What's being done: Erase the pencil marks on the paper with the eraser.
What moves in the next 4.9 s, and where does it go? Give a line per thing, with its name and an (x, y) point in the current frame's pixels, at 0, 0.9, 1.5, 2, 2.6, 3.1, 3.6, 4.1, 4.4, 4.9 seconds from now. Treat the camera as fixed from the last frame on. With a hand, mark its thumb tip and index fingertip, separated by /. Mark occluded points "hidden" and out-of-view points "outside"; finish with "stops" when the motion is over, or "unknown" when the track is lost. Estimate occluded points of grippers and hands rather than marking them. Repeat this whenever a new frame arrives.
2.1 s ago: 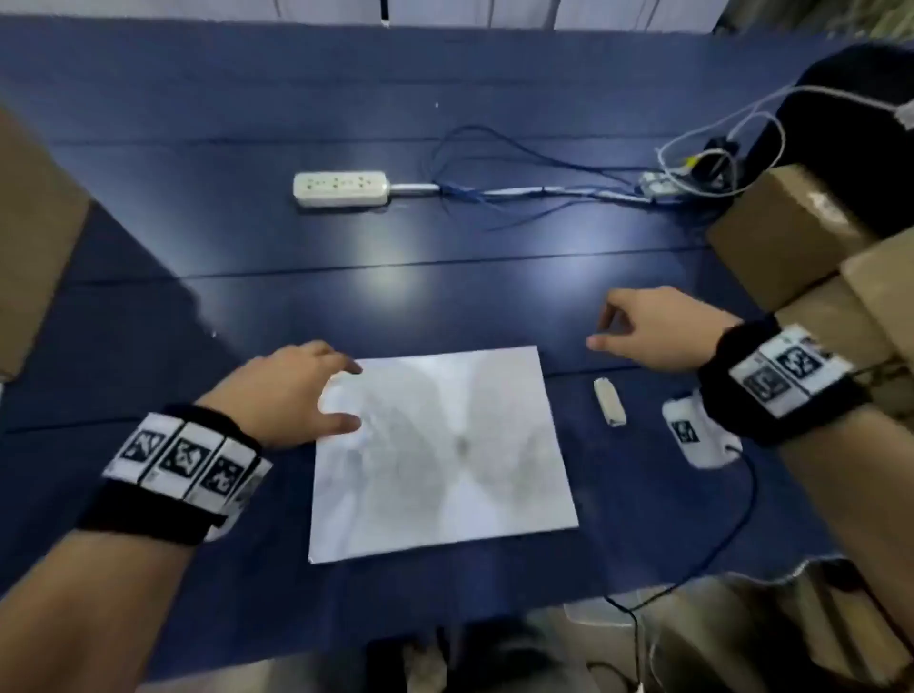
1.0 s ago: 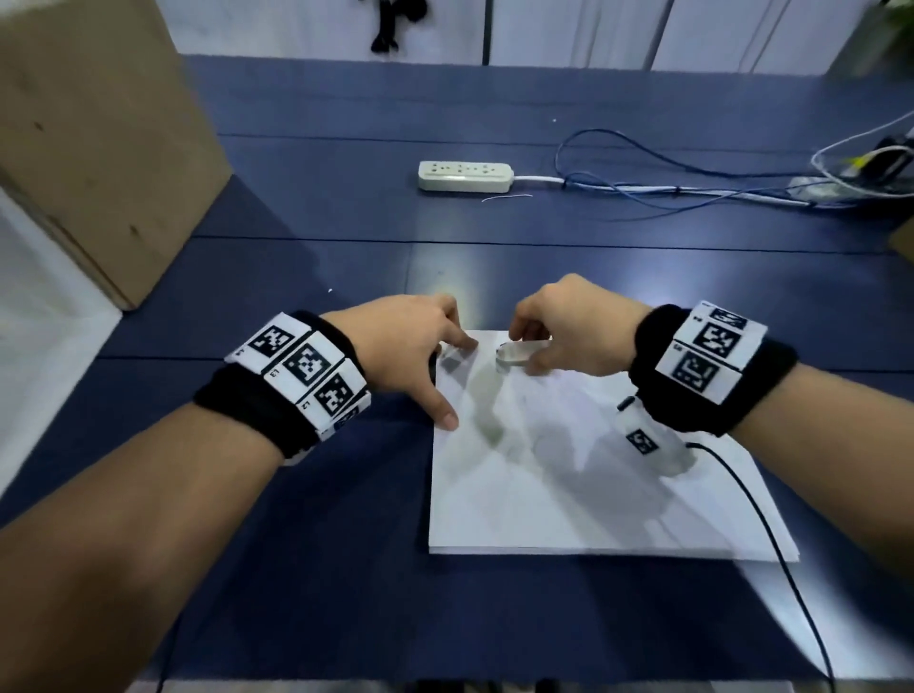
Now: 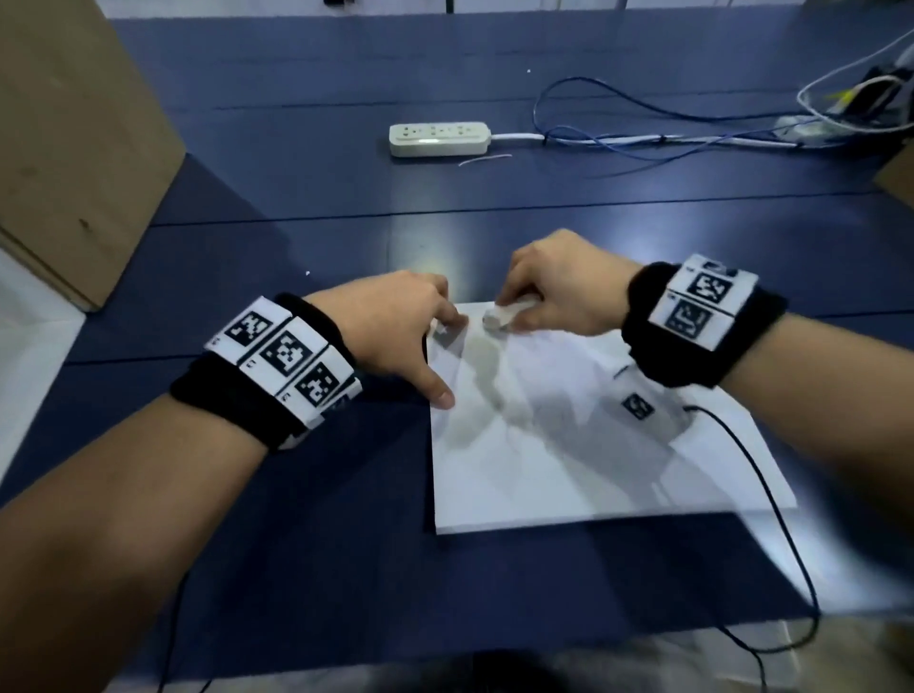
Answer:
small white eraser: (506, 314) (503, 303) (512, 317) (523, 347) (533, 370) (525, 349) (526, 311) (530, 309) (531, 325) (530, 308)
right hand: (511, 328)/(499, 308) (503, 320)/(493, 305) (513, 332)/(500, 311) (527, 360)/(509, 340) (539, 385)/(515, 364) (536, 363)/(512, 344) (533, 331)/(519, 318) (533, 325)/(529, 316) (542, 346)/(535, 335) (536, 321)/(517, 309)

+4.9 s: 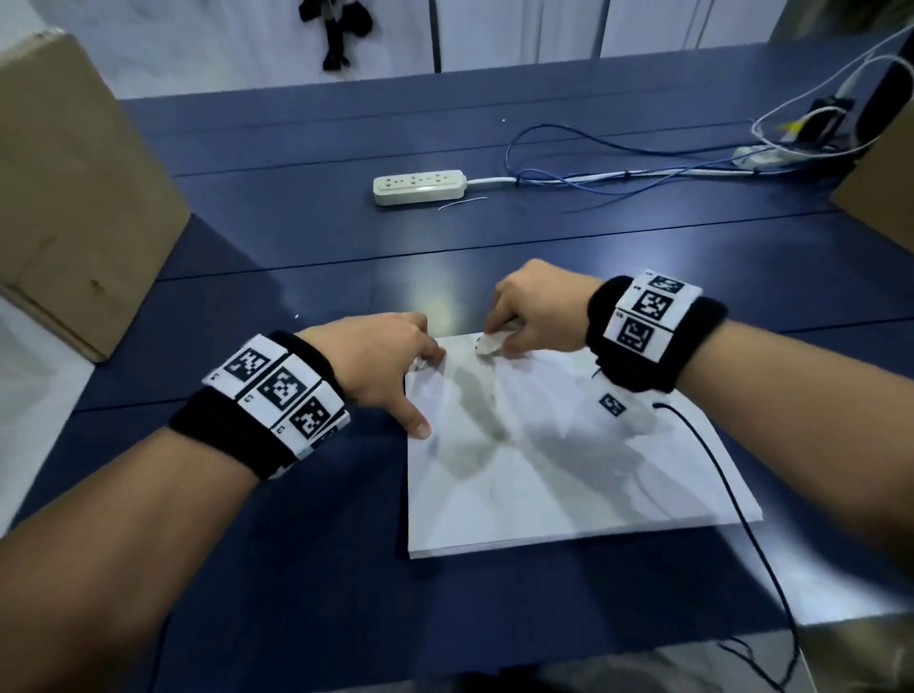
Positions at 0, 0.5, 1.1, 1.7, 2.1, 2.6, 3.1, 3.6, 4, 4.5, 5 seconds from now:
small white eraser: (494, 342) (494, 340) (513, 395) (514, 404) (519, 404) (518, 398) (519, 391) (517, 390) (521, 400) (525, 396) (518, 380)
right hand: (505, 353)/(489, 342) (507, 350)/(498, 342) (524, 403)/(502, 391) (527, 418)/(502, 404) (528, 417)/(507, 401) (525, 415)/(504, 396) (526, 403)/(505, 383) (525, 401)/(502, 381) (528, 414)/(505, 397) (533, 407)/(508, 391) (526, 389)/(504, 373)

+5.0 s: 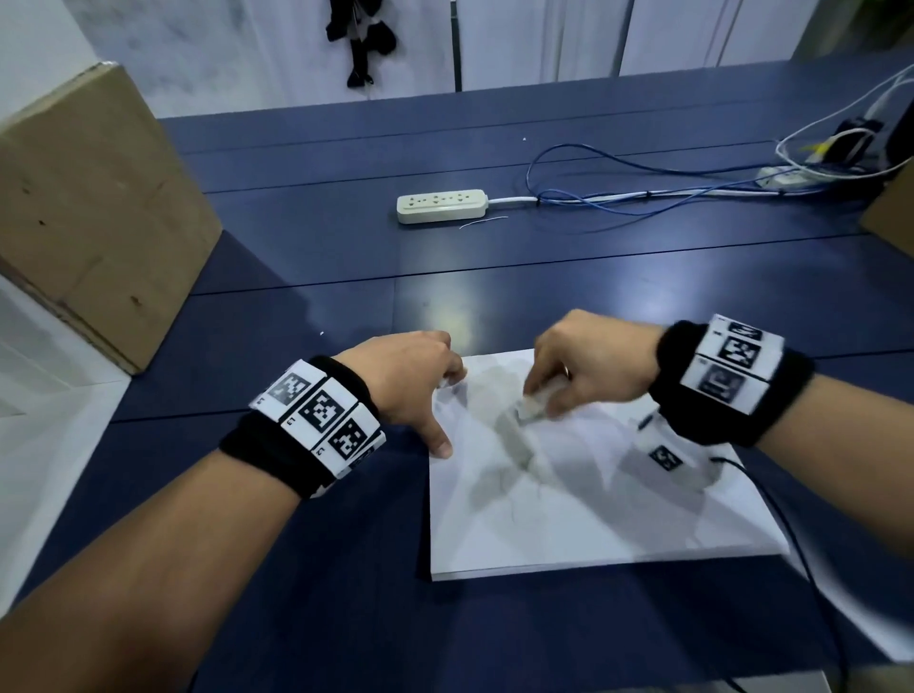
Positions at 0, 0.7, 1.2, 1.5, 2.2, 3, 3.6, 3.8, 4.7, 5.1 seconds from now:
small white eraser: (538, 403) (540, 387) (548, 416) (534, 357) (546, 417) (563, 427) (543, 379) (536, 373) (564, 393) (560, 394)
right hand: (547, 413)/(524, 395) (546, 400)/(528, 386) (551, 428)/(532, 414) (537, 371)/(524, 356) (549, 426)/(528, 410) (564, 442)/(545, 429) (550, 395)/(532, 381) (543, 388)/(528, 374) (570, 406)/(557, 401) (571, 407)/(554, 399)

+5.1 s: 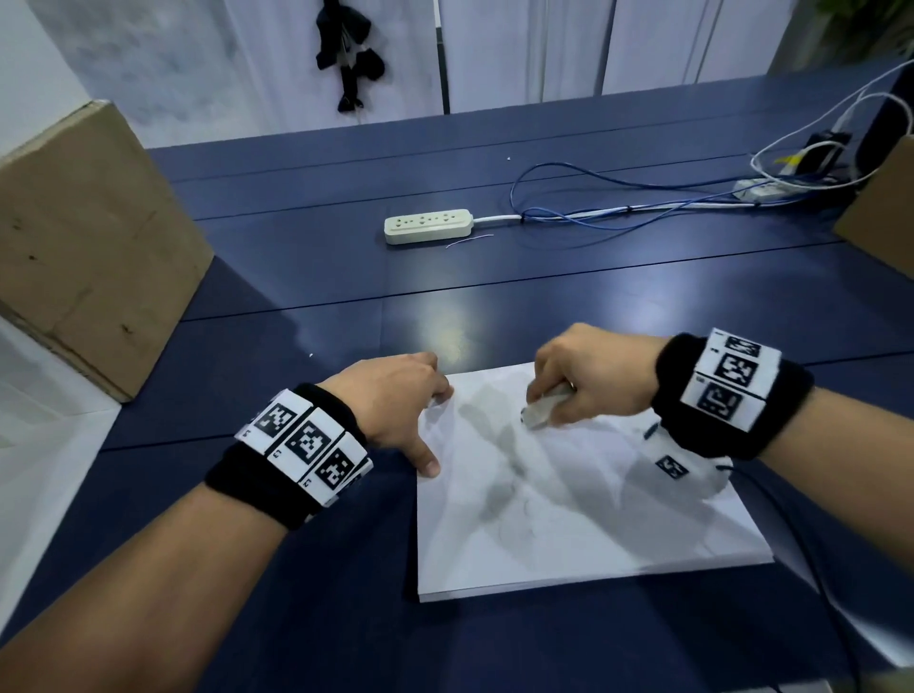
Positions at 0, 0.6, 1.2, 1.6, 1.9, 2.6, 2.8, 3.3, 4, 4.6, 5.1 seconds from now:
small white eraser: (544, 409) (538, 375) (541, 398) (544, 381) (539, 369) (559, 404) (549, 362) (548, 378) (542, 368) (561, 410) (548, 365)
left hand: (435, 474)/(438, 403) (435, 474)/(435, 405) (435, 474)/(437, 401) (433, 474)/(435, 402) (437, 474)/(441, 404) (475, 467)/(468, 400) (474, 471)/(465, 403) (470, 470)/(466, 402) stops
right hand: (555, 421)/(539, 413) (541, 391)/(538, 386) (545, 409)/(534, 400) (543, 393)/(544, 387) (541, 382)/(527, 368) (561, 418)/(560, 415) (550, 372)/(536, 363) (558, 391)/(536, 378) (547, 384)/(531, 372) (566, 420)/(548, 413) (559, 378)/(537, 370)

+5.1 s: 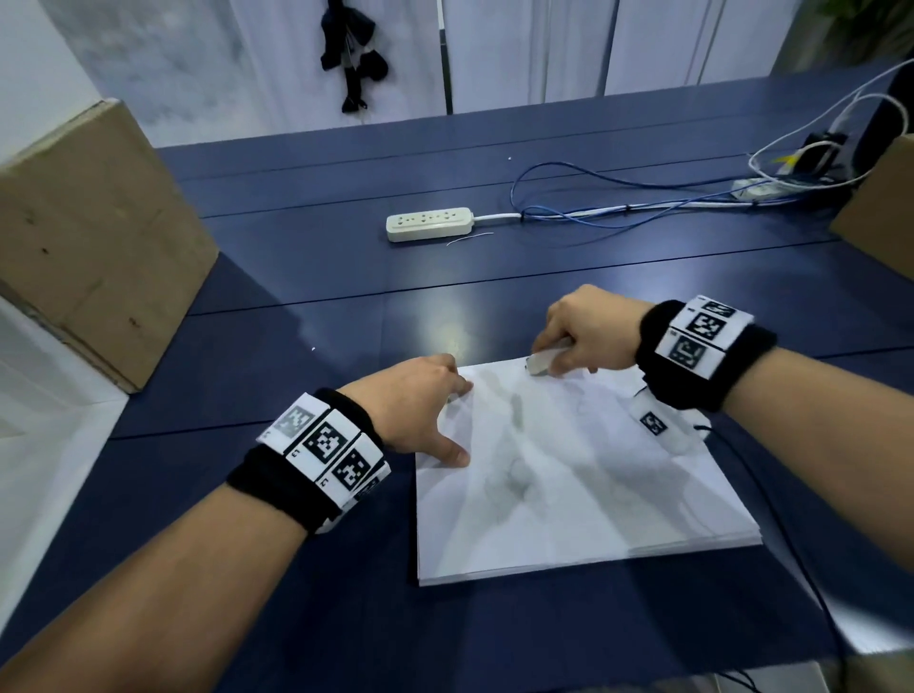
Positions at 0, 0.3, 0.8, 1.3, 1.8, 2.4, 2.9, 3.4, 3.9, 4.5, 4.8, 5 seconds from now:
small white eraser: (546, 360) (549, 395) (551, 362) (553, 384) (544, 406) (514, 440) (508, 507) (500, 491) (489, 462) (497, 461) (496, 444) (508, 499)
left hand: (468, 459)/(466, 390) (469, 458)/(468, 397) (468, 459)/(463, 396) (464, 460)/(460, 402) (465, 460)/(457, 402) (454, 537)/(456, 429) (452, 541)/(449, 437) (454, 543)/(444, 444) stops
right hand: (556, 372)/(535, 365) (558, 403)/(536, 394) (563, 374)/(544, 367) (568, 395)/(546, 387) (549, 417)/(538, 415) (521, 450)/(501, 431) (511, 505)/(487, 497) (510, 498)/(495, 488) (499, 475)/(498, 469) (503, 469)/(524, 462) (494, 462)/(508, 453) (519, 507)/(504, 494)

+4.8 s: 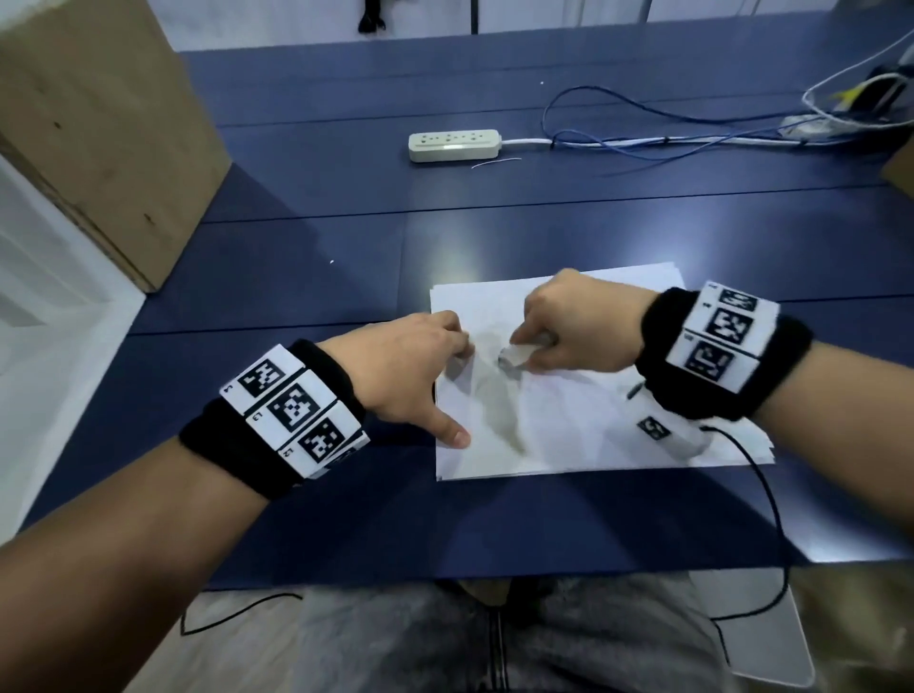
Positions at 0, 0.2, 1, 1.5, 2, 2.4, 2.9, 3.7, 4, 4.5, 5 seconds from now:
small white eraser: (518, 354) (528, 406) (528, 344) (538, 349) (539, 372) (540, 347) (540, 367) (544, 350) (565, 426) (560, 399) (552, 366)
right hand: (517, 370)/(529, 366) (539, 413)/(523, 403) (524, 352)/(537, 352) (537, 356)/(546, 358) (541, 377)/(535, 371) (538, 349)/(553, 353) (536, 373)/(553, 369) (540, 357)/(532, 352) (569, 432)/(537, 420) (559, 404)/(537, 393) (539, 377)/(541, 373)

